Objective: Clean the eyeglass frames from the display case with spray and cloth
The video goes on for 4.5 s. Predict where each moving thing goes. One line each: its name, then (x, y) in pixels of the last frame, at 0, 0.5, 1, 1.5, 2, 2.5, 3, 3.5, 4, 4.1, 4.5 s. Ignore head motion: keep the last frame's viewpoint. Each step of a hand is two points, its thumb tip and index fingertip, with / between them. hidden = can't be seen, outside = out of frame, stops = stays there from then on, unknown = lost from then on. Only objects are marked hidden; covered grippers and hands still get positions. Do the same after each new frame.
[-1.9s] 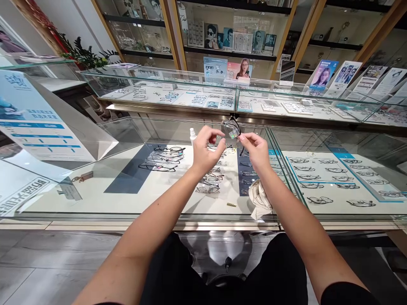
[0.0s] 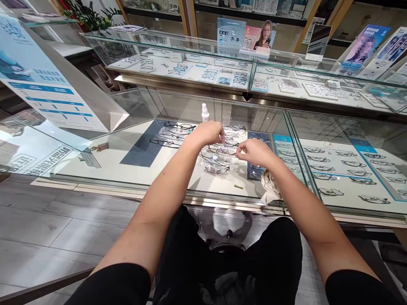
thin metal round eyeglasses: hidden hidden hidden hidden (250, 115) (250, 114) (245, 112) (247, 116) (253, 115) (253, 115) (239, 112)
left hand: (218, 143)/(221, 143) (222, 137)/(222, 139) (221, 135)/(223, 135) (227, 130)/(228, 132) (251, 121)/(245, 123) (251, 118)/(244, 122) (245, 114)/(240, 118) (250, 120)/(243, 124) (254, 123)/(247, 127) (253, 122)/(246, 126) (244, 111)/(237, 115)
right hand: (239, 154)/(239, 157) (229, 169)/(235, 170) (233, 164)/(234, 168) (237, 149)/(245, 155) (249, 121)/(249, 126) (251, 122)/(250, 127) (259, 117)/(257, 123) (257, 118)/(264, 105) (262, 122)/(265, 103) (263, 123)/(265, 101) (260, 128)/(259, 114)

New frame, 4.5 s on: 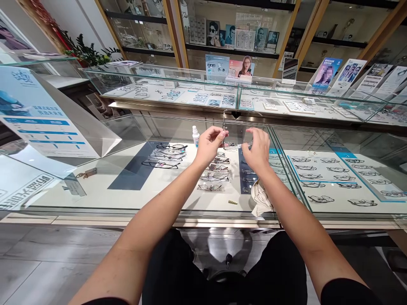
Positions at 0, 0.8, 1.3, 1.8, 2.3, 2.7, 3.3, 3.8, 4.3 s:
thin metal round eyeglasses: (225, 132) (230, 136) (234, 136) (239, 137) (240, 137) (239, 135) (227, 140) (237, 137) (241, 137)
small white spray bottle: (196, 136) (196, 136) (196, 136) (196, 134) (198, 128) (208, 135) (218, 139) (218, 138) (202, 128)
left hand: (228, 132)/(224, 135) (234, 139)/(229, 142) (230, 137)/(229, 134) (202, 135)/(192, 123) (206, 130)/(203, 126) (200, 112)/(209, 137) (226, 130)/(221, 141) (229, 134)/(225, 143) (209, 127)/(207, 130)
right hand: (247, 144)/(245, 132) (230, 146)/(229, 138) (231, 144)/(229, 139) (234, 142)/(231, 139) (237, 139)/(232, 140) (236, 138)/(231, 143) (228, 146)/(225, 155) (236, 137)/(231, 143) (241, 134)/(235, 139)

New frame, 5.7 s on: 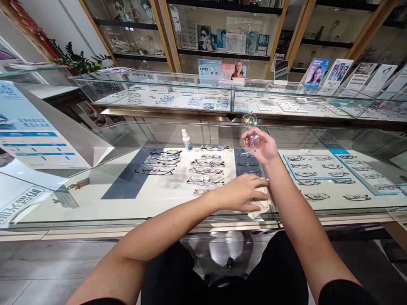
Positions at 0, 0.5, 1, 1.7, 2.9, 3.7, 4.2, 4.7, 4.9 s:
thin metal round eyeglasses: (251, 130) (253, 129) (252, 130) (252, 130) (234, 140) (235, 150) (234, 152) stops
cream cleaning cloth: (260, 203) (248, 170) (235, 159) (230, 152) (220, 138) (225, 141) (223, 143) stops
left hand: (262, 208)/(268, 198) (241, 170)/(245, 170) (228, 159)/(232, 160) (231, 153)/(227, 154) (219, 134)/(214, 134) (226, 139)/(226, 141) (230, 149)/(227, 142) (230, 145)/(227, 148) (225, 142)/(226, 146)
right hand: (254, 128)/(250, 135) (255, 128)/(252, 133) (255, 128)/(252, 133) (255, 128)/(252, 133) (235, 141)/(232, 147) (230, 148)/(229, 156) (228, 151)/(228, 159) (227, 157)/(228, 163) (229, 153)/(230, 160)

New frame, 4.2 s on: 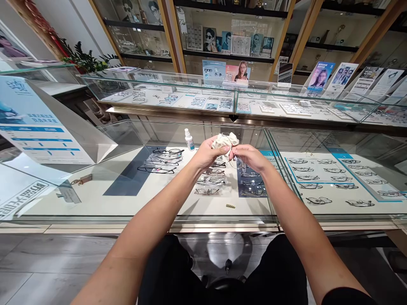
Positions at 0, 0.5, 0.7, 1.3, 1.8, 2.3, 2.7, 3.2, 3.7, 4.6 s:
thin metal round eyeglasses: (237, 152) (237, 157) (238, 154) (237, 156) (236, 147) (240, 135) (234, 138) stops
cream cleaning cloth: (225, 143) (225, 147) (226, 144) (225, 145) (225, 140) (231, 151) (234, 155) (233, 153) (228, 148) (226, 146)
left hand: (233, 149)/(229, 143) (232, 146)/(229, 148) (228, 142)/(228, 146) (232, 142)/(228, 145) (222, 132)/(225, 135) (231, 141)/(234, 148) (235, 147)/(238, 153) (241, 156)/(237, 151) (233, 141)/(231, 150) (232, 141)/(234, 146)
right hand: (230, 151)/(230, 159) (229, 157)/(230, 163) (231, 153)/(231, 161) (228, 153)/(228, 160) (235, 143)/(232, 148) (240, 137)/(237, 140) (236, 139)/(231, 143) (236, 139)/(231, 142) (232, 141)/(222, 140) (233, 142)/(232, 145)

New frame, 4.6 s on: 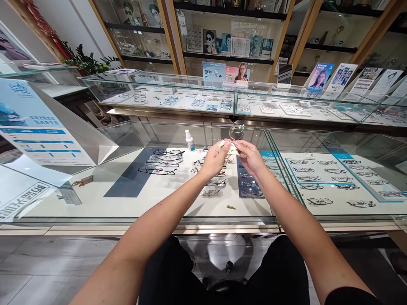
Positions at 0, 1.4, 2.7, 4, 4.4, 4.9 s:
thin metal round eyeglasses: (236, 139) (253, 132) (233, 141) (232, 74) (234, 73) (243, 73)
cream cleaning cloth: (227, 147) (226, 148) (263, 186) stops
left hand: (233, 142)/(234, 147) (229, 139)/(228, 145) (234, 149)/(228, 131) (233, 76)/(204, 52) (235, 79)/(207, 57) (236, 85)/(218, 58)
right hand: (234, 143)/(233, 146) (254, 130)/(254, 133) (235, 145)/(238, 152) (243, 97)/(261, 57) (246, 91)/(263, 59) (259, 89)/(271, 64)

